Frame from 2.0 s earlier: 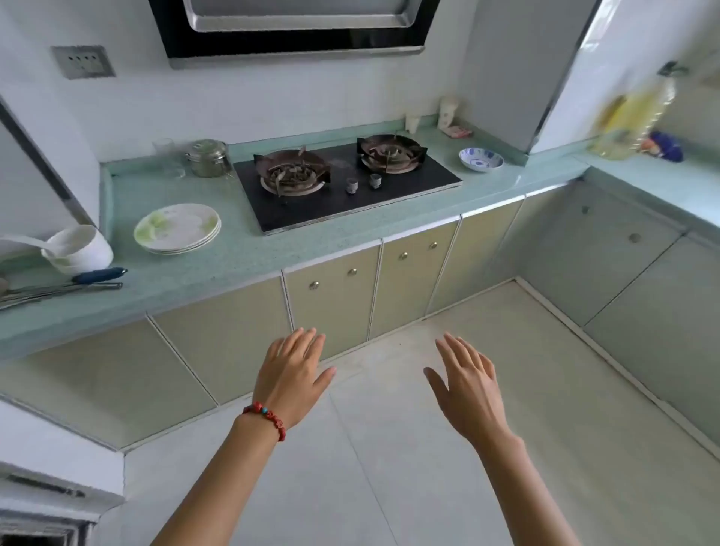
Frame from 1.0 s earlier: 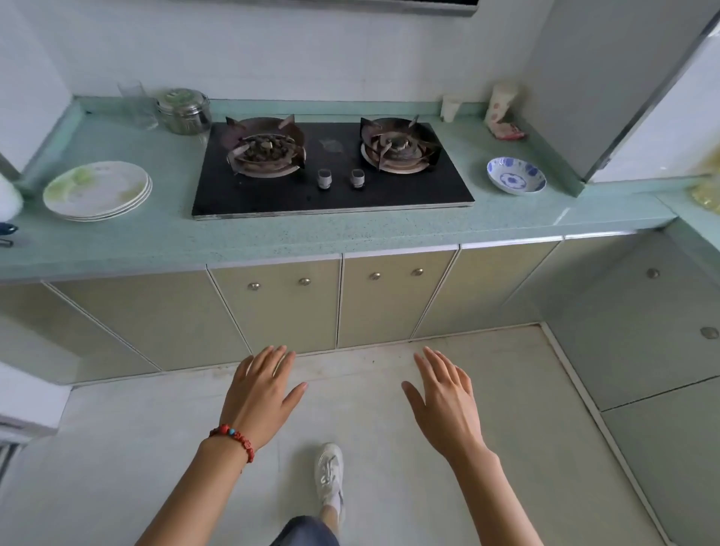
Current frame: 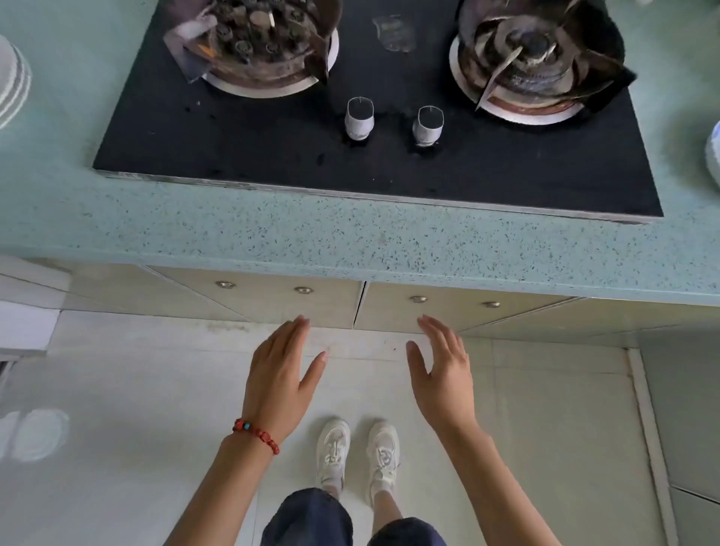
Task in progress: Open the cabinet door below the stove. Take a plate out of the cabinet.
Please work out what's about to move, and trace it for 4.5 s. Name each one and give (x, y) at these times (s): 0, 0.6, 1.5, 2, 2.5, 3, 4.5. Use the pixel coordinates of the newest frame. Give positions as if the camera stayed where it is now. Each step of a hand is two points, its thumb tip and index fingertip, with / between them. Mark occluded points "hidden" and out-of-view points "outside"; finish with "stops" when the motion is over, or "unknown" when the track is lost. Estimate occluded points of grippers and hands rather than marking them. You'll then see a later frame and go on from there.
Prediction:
olive cabinet door with two metal studs: (268, 297) (260, 296) (232, 325) (217, 348) (196, 360) (174, 359) (237, 342)
olive cabinet door with two metal studs: (444, 308) (458, 310) (481, 338) (492, 352) (502, 370) (509, 378) (512, 362)
left hand: (328, 346)/(310, 325) (338, 284)/(338, 267) (297, 392)/(289, 407) (210, 469)/(217, 486) (128, 513)/(136, 528) outside/(55, 519) (334, 324)/(323, 308)
right hand: (410, 343)/(415, 320) (376, 287)/(388, 281) (413, 406)/(424, 424) (472, 475)/(478, 498) (525, 518)/(535, 538) outside (398, 328)/(407, 316)

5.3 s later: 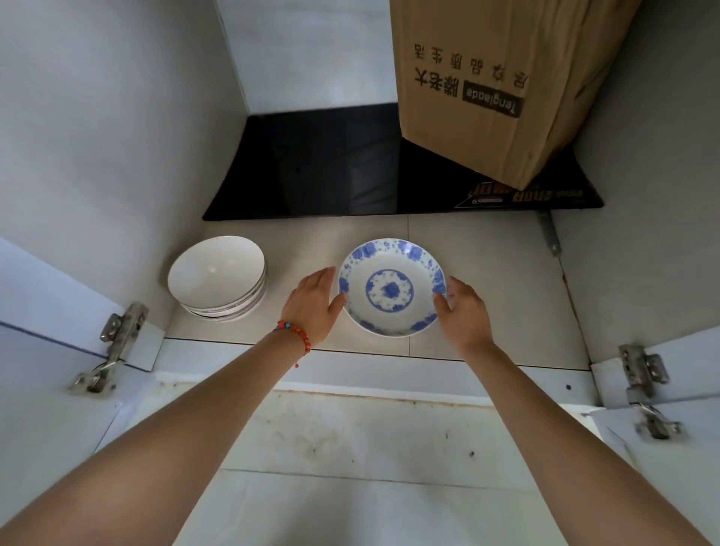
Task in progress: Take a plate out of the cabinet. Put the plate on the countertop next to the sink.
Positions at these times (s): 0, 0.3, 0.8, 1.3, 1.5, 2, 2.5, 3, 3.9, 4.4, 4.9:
blue and white floral plate: (390, 288) (391, 288) (398, 311) (430, 376) (453, 420) outside hidden hidden hidden hidden hidden
left hand: (347, 294)/(333, 271) (345, 286)/(353, 283) (344, 308)/(352, 296) (354, 372)/(361, 355) (362, 417)/(373, 399) outside unknown
right hand: (434, 289)/(438, 283) (439, 288)/(430, 295) (456, 310)/(444, 310) (505, 374)/(493, 369) (544, 413)/(529, 408) outside unknown

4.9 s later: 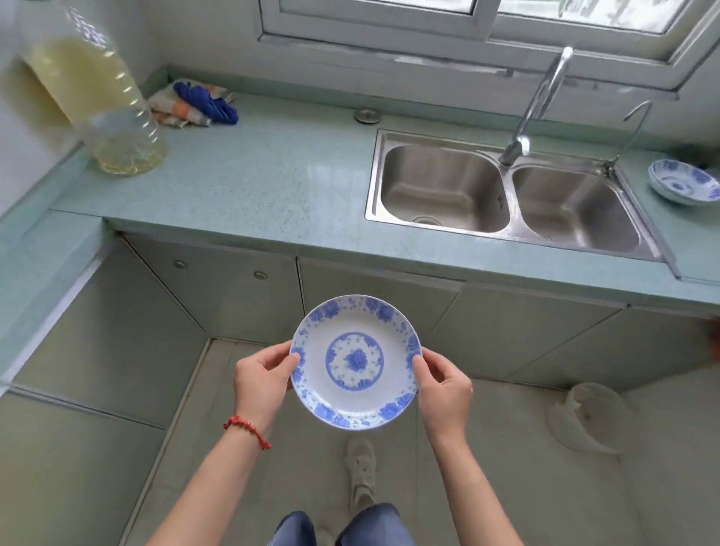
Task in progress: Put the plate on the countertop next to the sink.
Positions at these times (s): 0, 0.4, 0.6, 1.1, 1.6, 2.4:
blue and white floral plate: (356, 361) (335, 256) (308, 227) (282, 174) (291, 176) (296, 150)
left hand: (297, 355)/(302, 341) (286, 260)/(288, 246) (264, 232)/(263, 219) (244, 173)/(243, 170) (258, 174)/(255, 171) (266, 148)/(262, 147)
right hand: (416, 357)/(411, 345) (382, 243)/(377, 237) (351, 216)/(347, 210) (319, 169)/(318, 164) (324, 172)/(325, 170) (326, 145)/(327, 147)

